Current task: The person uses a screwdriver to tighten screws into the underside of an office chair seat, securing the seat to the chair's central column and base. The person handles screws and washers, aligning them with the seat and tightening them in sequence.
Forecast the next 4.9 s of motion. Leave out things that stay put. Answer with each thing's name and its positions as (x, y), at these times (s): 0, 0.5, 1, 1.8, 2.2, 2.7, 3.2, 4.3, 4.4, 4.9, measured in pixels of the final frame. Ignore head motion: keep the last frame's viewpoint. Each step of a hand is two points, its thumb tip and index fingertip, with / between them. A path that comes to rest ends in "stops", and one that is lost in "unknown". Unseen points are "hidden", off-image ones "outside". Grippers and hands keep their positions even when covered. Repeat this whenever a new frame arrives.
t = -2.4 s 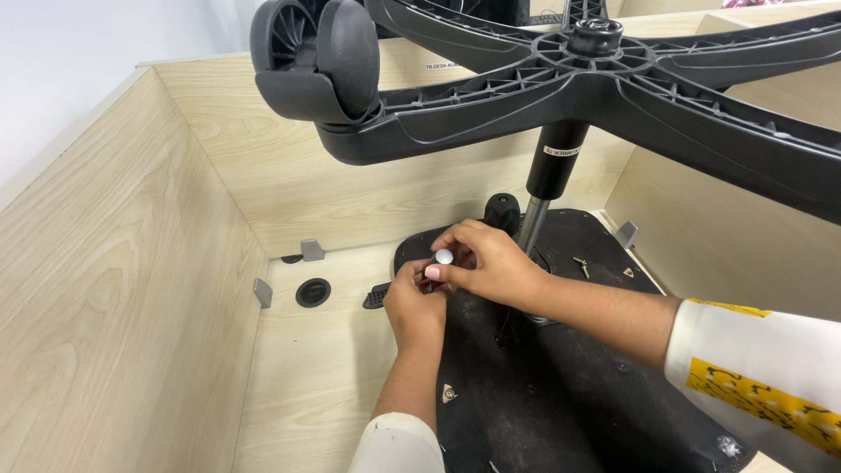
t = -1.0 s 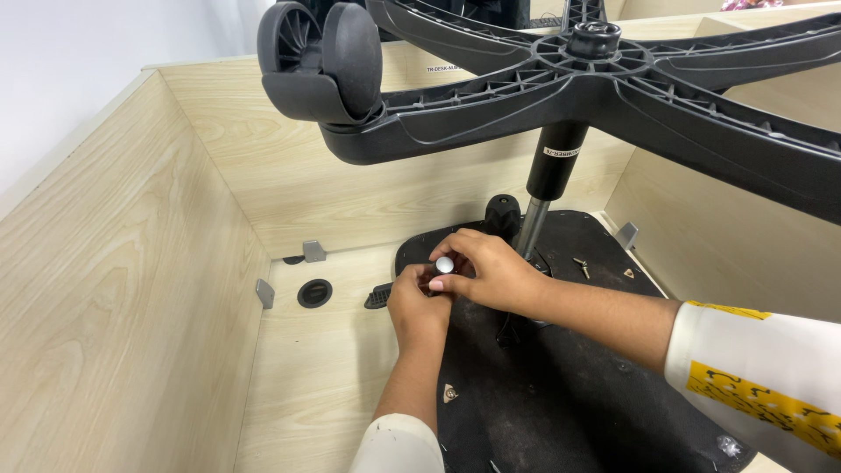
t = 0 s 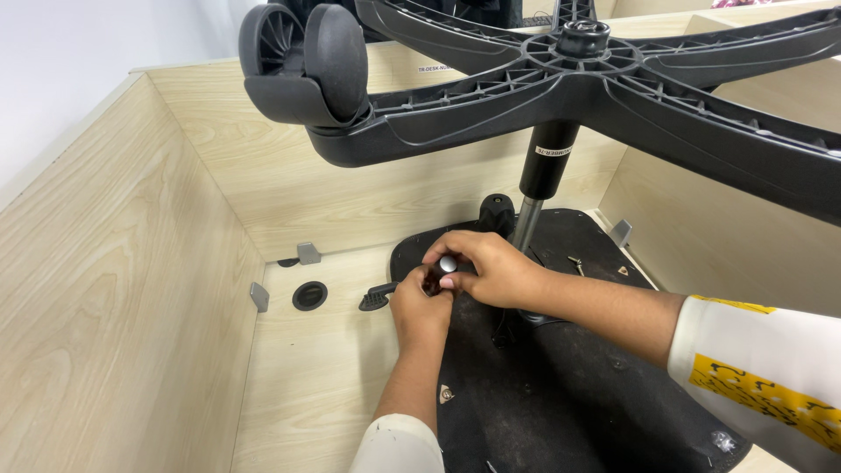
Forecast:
right hand: (440, 285)/(427, 261) (441, 275)/(433, 255) (434, 282)/(434, 256) (438, 289)/(432, 264) (432, 287)/(438, 261) (438, 286)/(445, 260) (439, 275)/(447, 252) (423, 284)/(420, 255) (425, 279)/(435, 257) (441, 291)/(425, 271)

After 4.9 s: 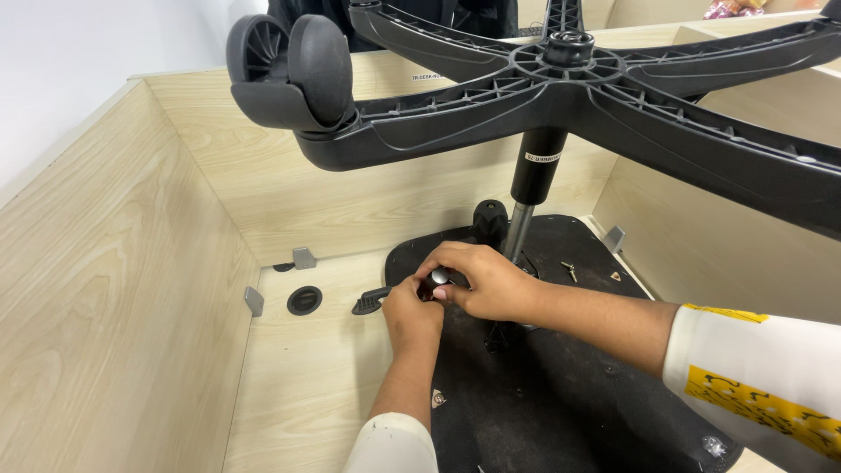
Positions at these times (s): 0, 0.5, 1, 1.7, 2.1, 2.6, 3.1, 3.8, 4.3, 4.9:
red and black screwdriver: (432, 284) (437, 282) (437, 282) (440, 278) (438, 280) (434, 286) (442, 287) (488, 299) (500, 334) (498, 342)
left hand: (440, 299)/(431, 282) (446, 292)/(433, 277) (453, 292)/(437, 278) (451, 285)/(438, 276) (450, 291)/(438, 279) (446, 298)/(427, 284) (443, 301)/(435, 293) (409, 361)/(413, 314) (414, 344)/(421, 331) (409, 324)/(407, 315)
right hand: (435, 296)/(420, 276) (431, 292)/(430, 266) (434, 290)/(435, 265) (431, 281)/(442, 264) (440, 289)/(426, 270) (436, 300)/(422, 279) (431, 302)/(444, 280) (513, 270)/(516, 274) (533, 306)/(528, 318) (528, 316)/(527, 326)

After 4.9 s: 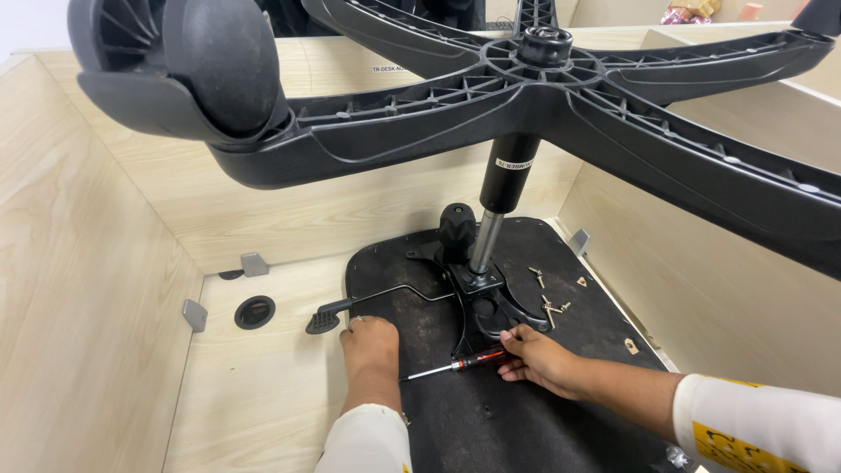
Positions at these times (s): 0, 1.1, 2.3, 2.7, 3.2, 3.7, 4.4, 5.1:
left hand: (374, 343)/(372, 333) (448, 342)/(443, 344) (421, 385)/(390, 356) (415, 416)/(395, 380) (406, 438)/(407, 430) (414, 433)/(404, 427) stops
right hand: (501, 333)/(500, 343) (490, 353)/(496, 351) (508, 340)/(509, 351) (507, 330)/(509, 342) (496, 337)/(494, 346) (490, 341)/(490, 352) (485, 342)/(485, 348) (483, 335)/(485, 342)

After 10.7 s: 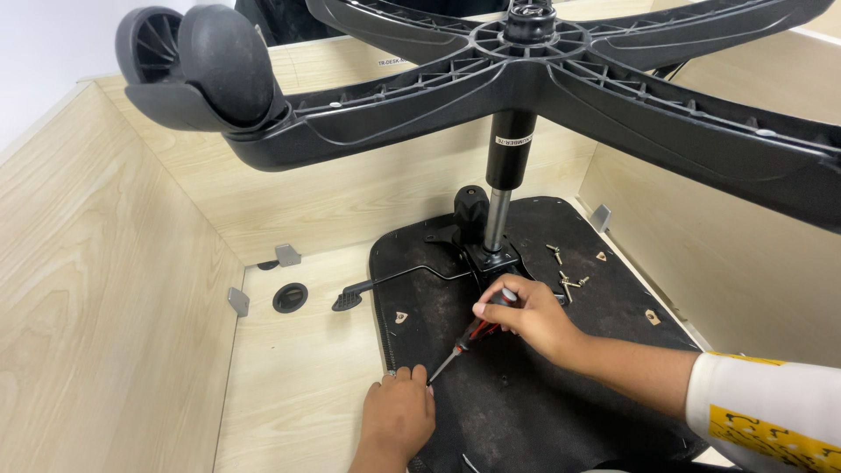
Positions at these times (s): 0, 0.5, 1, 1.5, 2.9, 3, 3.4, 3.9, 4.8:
red and black screwdriver: (470, 334) (485, 337) (501, 347) (497, 346) (501, 343) (502, 342) (504, 343) (502, 343) (521, 318)
left hand: (430, 390)/(417, 390) (428, 388)/(418, 387) (434, 385)/(415, 388) (433, 385)/(419, 383) (438, 384)/(418, 386) (433, 382)/(420, 383) (434, 383)/(420, 382) (435, 375)/(420, 385) (462, 352)/(454, 340)
right hand: (479, 309)/(482, 311) (508, 302)/(512, 316) (530, 314)/(532, 329) (527, 314)/(527, 330) (530, 311)/(531, 328) (531, 310)/(531, 328) (532, 312)/(531, 327) (531, 311)/(531, 327) (550, 303)/(552, 313)

